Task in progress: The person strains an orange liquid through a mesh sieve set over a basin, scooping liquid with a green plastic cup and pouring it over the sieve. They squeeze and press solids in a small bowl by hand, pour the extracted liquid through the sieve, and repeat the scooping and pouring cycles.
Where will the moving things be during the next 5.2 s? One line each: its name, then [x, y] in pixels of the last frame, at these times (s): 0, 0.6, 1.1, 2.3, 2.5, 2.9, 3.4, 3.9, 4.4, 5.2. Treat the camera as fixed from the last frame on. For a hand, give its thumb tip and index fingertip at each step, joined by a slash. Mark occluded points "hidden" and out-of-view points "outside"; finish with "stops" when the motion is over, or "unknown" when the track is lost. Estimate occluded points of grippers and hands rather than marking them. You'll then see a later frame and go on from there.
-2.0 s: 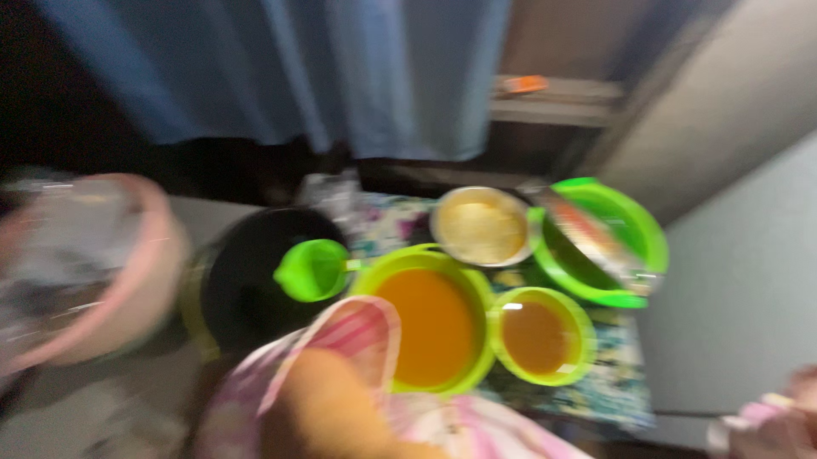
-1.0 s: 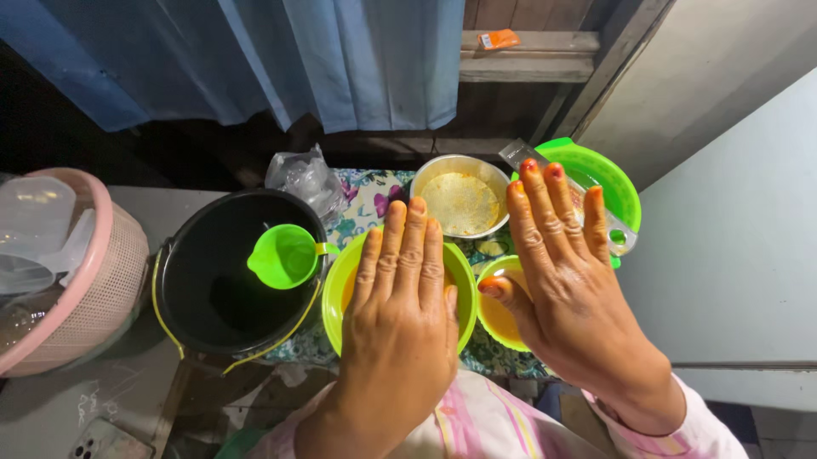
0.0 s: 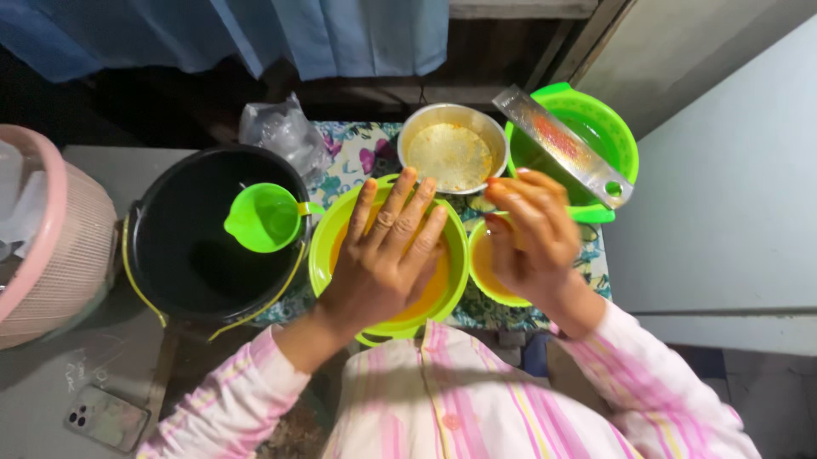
round metal sieve: [452, 149] [452, 149] [452, 149] [452, 149] [452, 149] [452, 147] [448, 150] [417, 205] [374, 261] [378, 272]
left hand: [432, 248]/[434, 209] [399, 378]/[390, 386] [383, 337]/[382, 328] [411, 290]/[412, 281] [427, 218]/[426, 218] [435, 181]/[428, 188] [423, 189]/[417, 187] [379, 261]/[367, 251] [351, 323]/[341, 306] [356, 331]/[343, 316]
right hand: [490, 212]/[496, 190] [434, 318]/[423, 304] [476, 281]/[471, 253] [496, 262]/[490, 258] [497, 259]/[503, 270] [476, 286]/[483, 255] [481, 293]/[480, 289] [491, 270]/[488, 274] [476, 280]/[477, 253] [483, 282]/[481, 273]

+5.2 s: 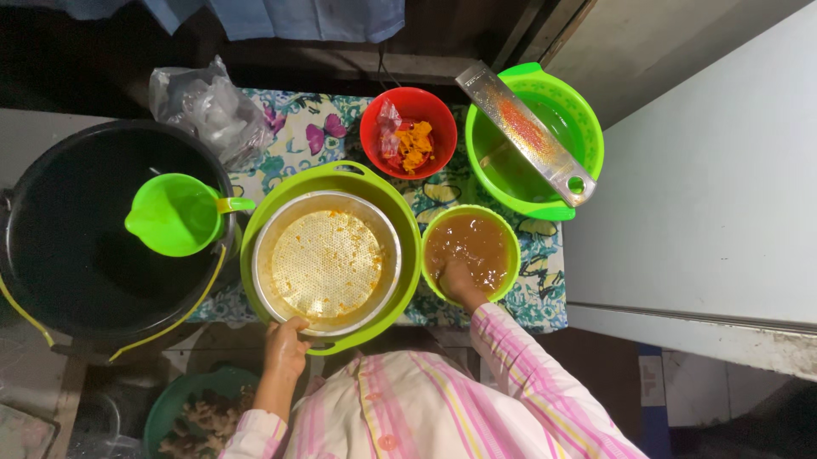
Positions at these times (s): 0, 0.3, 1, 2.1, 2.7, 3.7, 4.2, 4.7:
right hand: [441, 269]/[440, 259] [453, 253]/[448, 246] [456, 246]/[456, 248] [441, 286]/[445, 281] [440, 251]/[446, 254] [431, 276]/[435, 269] [437, 250]/[444, 258] [444, 273]/[445, 251]

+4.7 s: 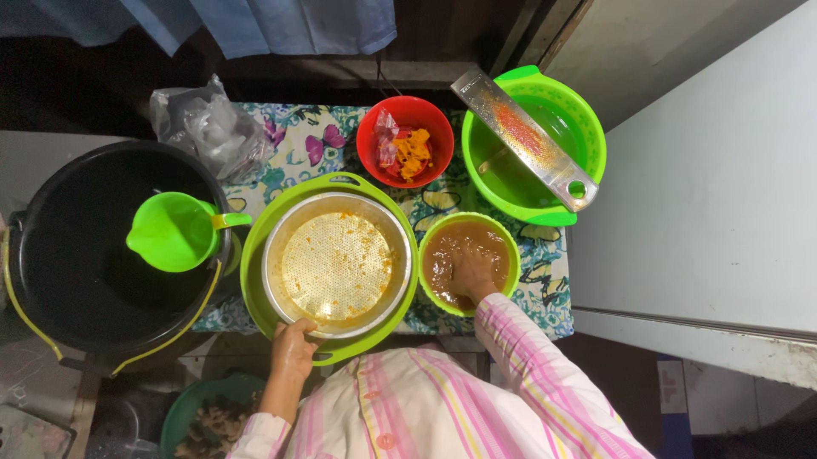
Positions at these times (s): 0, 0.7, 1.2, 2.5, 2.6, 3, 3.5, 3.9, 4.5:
round metal sieve: [337, 264] [341, 263] [351, 257] [369, 269] [372, 271] [369, 264] [367, 257] stops
green plastic cup with handle: [172, 232] [172, 232] [172, 232] [213, 191] [292, 189] [484, 237] [487, 249] [477, 255] [471, 253]
left hand: [311, 323]/[302, 307] [318, 319]/[308, 307] [324, 309]/[320, 296] [328, 301]/[328, 295] [328, 304]/[330, 297] [333, 299]/[336, 292] [335, 297]/[330, 289] [331, 293]/[324, 290] [334, 290]/[329, 286]
right hand: [449, 279]/[451, 256] [460, 266]/[457, 250] [476, 256]/[475, 243] [304, 201]/[308, 179] [369, 208]/[372, 186] [501, 252]/[515, 248] [485, 276]/[488, 269] [475, 263]/[486, 259] [502, 264]/[500, 263]

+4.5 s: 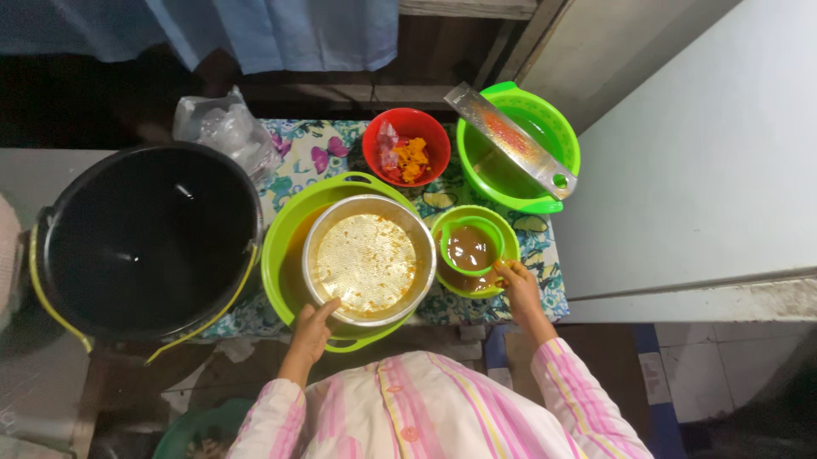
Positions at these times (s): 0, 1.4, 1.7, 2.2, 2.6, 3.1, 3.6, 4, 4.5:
green plastic cup with handle: [471, 245] [417, 226] [394, 234] [479, 220] [486, 237] [472, 250] [470, 251] [466, 237] [442, 234]
right hand: [496, 260]/[493, 260] [431, 263]/[434, 253] [425, 270]/[425, 263] [487, 243]/[498, 237] [489, 270]/[491, 266] [465, 271]/[476, 266] [489, 262]/[489, 264] [494, 257]/[495, 253] [459, 254]/[470, 246]

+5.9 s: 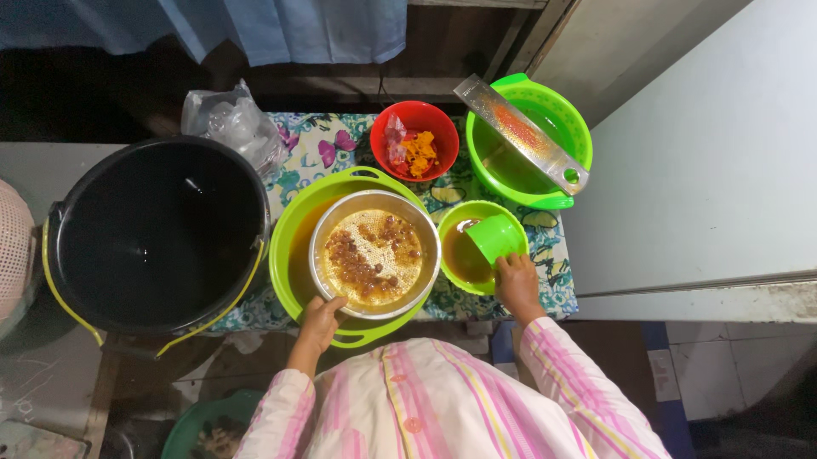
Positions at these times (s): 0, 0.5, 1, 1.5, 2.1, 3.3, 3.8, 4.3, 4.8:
green plastic cup with handle: [493, 237] [475, 246] [483, 235] [448, 227] [397, 235] [468, 247] [480, 233] [434, 233] [402, 240]
right hand: [495, 271]/[498, 266] [471, 266]/[481, 263] [502, 254]/[503, 254] [461, 250]/[473, 243] [431, 274]/[431, 268] [470, 266]/[478, 263] [497, 253]/[498, 254] [446, 264]/[454, 257] [437, 283]/[428, 272]

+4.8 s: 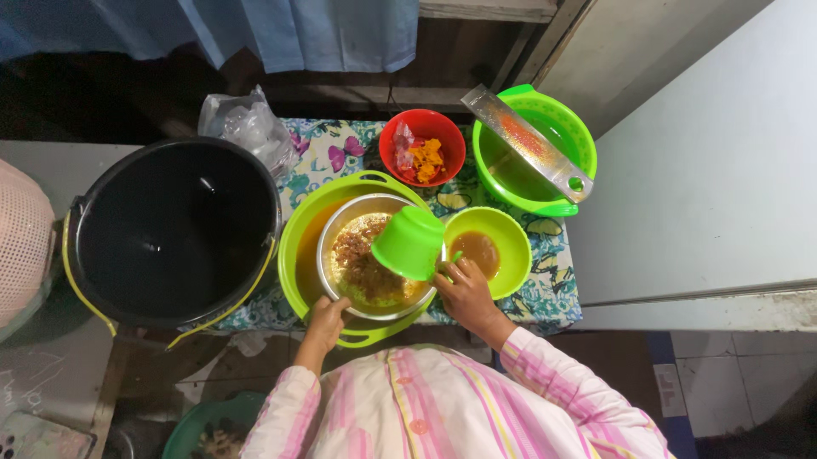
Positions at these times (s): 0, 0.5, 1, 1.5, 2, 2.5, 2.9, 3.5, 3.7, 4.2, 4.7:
green plastic cup with handle: [408, 242] [501, 184] [571, 181] stops
small lime-green bowl: [486, 252] [486, 252] [486, 252] [486, 252] [493, 250] [501, 227] [444, 213] [392, 228] [422, 202] [496, 254] [494, 268]
right hand: [442, 287]/[433, 276] [513, 213]/[511, 214] [562, 197]/[562, 202] [543, 234]/[557, 247] [515, 269]/[513, 271] [535, 253]/[534, 252] [490, 232]/[497, 215] [452, 238]/[451, 208] [473, 222]/[479, 202] [510, 272]/[501, 278] [513, 263]/[543, 253]

